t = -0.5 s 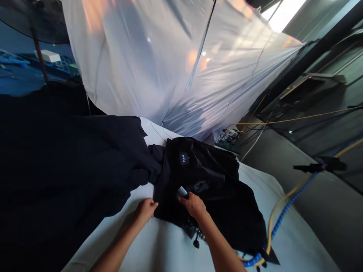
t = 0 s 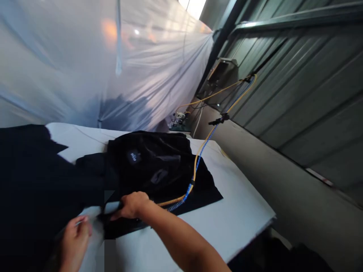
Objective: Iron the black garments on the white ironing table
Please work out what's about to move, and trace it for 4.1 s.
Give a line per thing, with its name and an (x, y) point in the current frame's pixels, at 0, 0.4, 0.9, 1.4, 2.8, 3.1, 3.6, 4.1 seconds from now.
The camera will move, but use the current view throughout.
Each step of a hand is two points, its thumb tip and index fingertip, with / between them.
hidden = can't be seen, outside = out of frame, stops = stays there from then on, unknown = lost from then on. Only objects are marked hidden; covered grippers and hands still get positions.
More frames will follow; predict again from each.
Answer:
steam iron with hoses: (124, 215) (154, 210) (195, 205) (214, 205) (229, 193) (232, 188) stops
black jacket with shiny lining: (156, 174) (156, 174) (156, 174) (156, 174) (156, 174) (156, 174) (165, 179) (164, 177)
right hand: (110, 223)/(123, 209) (140, 213)/(147, 201) (187, 200)/(189, 196) (207, 202)/(207, 198) (222, 189)/(221, 189) (225, 179)/(226, 179) (206, 206)/(201, 198) (210, 203)/(203, 200)

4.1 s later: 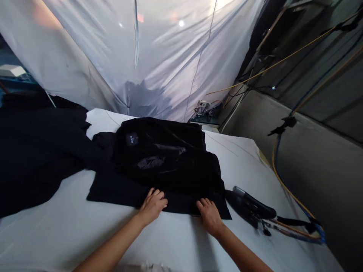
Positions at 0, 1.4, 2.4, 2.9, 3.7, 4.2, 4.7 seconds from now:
steam iron with hoses: (250, 207) (211, 221) (253, 206) hidden hidden (256, 202) (256, 202)
black jacket with shiny lining: (162, 166) (165, 170) (165, 170) (170, 154) (170, 149) (165, 174) (160, 177)
left hand: (165, 206)/(168, 206) (157, 199)/(166, 191) (148, 211)/(160, 194) (149, 162)/(157, 161) (156, 140)/(158, 135) (151, 191)/(150, 194) (147, 161)/(152, 155)
right hand: (202, 214)/(196, 206) (201, 214)/(207, 207) (246, 196)/(248, 197) (196, 169)/(190, 166) (190, 145)/(190, 139) unknown

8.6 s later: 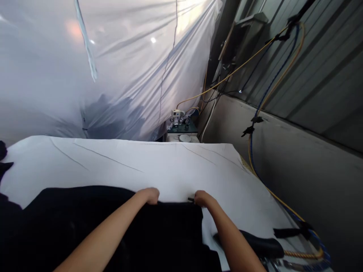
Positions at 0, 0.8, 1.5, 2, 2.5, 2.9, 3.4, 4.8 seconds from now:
steam iron with hoses: (254, 248) (244, 244) (199, 190) (185, 184) (165, 184) (159, 187) (160, 184) (87, 182)
black jacket with shiny lining: (125, 233) (123, 231) (127, 230) (126, 227) (123, 228) (120, 228) (124, 231) (73, 233)
left hand: (155, 202)/(157, 198) (155, 186)/(156, 187) (161, 184)/(156, 186) (154, 185)/(154, 186) (138, 183)/(138, 186) (130, 179)/(133, 181) (137, 202)/(136, 184) (61, 182)/(67, 183)
right hand: (195, 199)/(194, 196) (242, 245)/(232, 232) (191, 191)/(197, 189) (180, 187)/(187, 182) (161, 192)/(168, 184) (159, 195)/(167, 185) (159, 184)/(165, 178) (111, 181)/(125, 175)

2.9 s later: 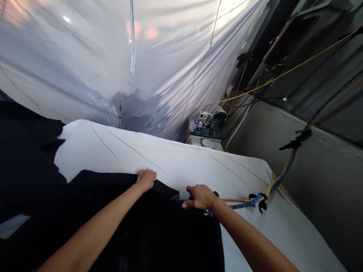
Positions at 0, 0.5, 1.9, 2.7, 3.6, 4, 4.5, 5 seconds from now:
steam iron with hoses: (193, 203) (194, 196) (155, 182) (118, 178) (118, 171) (98, 173) (88, 169) (126, 169)
black jacket with shiny lining: (139, 227) (142, 231) (102, 221) (88, 211) (88, 207) (83, 210) stops
left hand: (153, 178)/(155, 180) (157, 204)/(157, 184) (97, 167)/(100, 168) (91, 166)/(88, 167) (83, 173)/(82, 180) (55, 167)/(62, 166) (23, 156)/(29, 154) (89, 168)/(88, 171)
right hand: (182, 205)/(189, 195) (182, 193)/(188, 186) (138, 178)/(150, 173) (95, 180)/(113, 172) (95, 170)/(113, 166) (71, 177)/(92, 170) (60, 169)/(86, 165) (103, 168)/(121, 165)

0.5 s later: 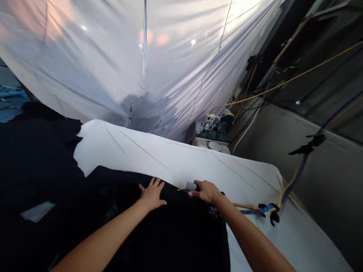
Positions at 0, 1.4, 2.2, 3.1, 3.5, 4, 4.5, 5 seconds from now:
steam iron with hoses: (201, 197) (164, 181) (129, 175) (130, 169) (112, 169) (104, 165) (137, 167) (133, 171)
black jacket with shiny lining: (150, 227) (116, 214) (105, 203) (105, 199) (101, 201) (101, 201) (100, 199) (107, 210)
left hand: (165, 202)/(165, 183) (111, 164)/(113, 165) (105, 162)/(103, 163) (98, 169)/(97, 175) (76, 162)/(82, 162) (53, 150)/(57, 149) (104, 164)/(103, 167) (103, 166)/(100, 170)
right hand: (190, 193)/(195, 187) (148, 176)/(158, 172) (110, 176)/(125, 169) (110, 167)/(125, 164) (90, 172)/(107, 166) (81, 164)/(101, 161) (118, 165)/(133, 163) (112, 169)/(128, 167)

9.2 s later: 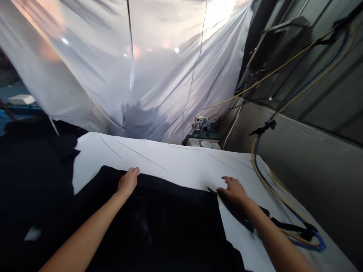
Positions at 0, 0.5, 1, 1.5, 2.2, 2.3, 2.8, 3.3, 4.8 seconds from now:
black jacket with shiny lining: (145, 225) (143, 240) (148, 255) (142, 270) (152, 234) (158, 203) (153, 183) (148, 201) (141, 204)
left hand: (137, 172)/(140, 175) (119, 213)/(127, 208) (114, 230)/(123, 226) (105, 237)/(113, 223) (117, 207)/(130, 197) (123, 176)/(133, 169) (125, 212)/(134, 193) (114, 259)/(132, 253) (194, 226)/(203, 219)
right hand: (217, 188)/(220, 180) (172, 199)/(167, 196) (195, 223)/(187, 211) (209, 225)/(206, 222) (206, 212)/(199, 201) (206, 184)/(202, 177) (213, 209)/(199, 196) (238, 248)/(231, 230) (231, 206)/(234, 200)

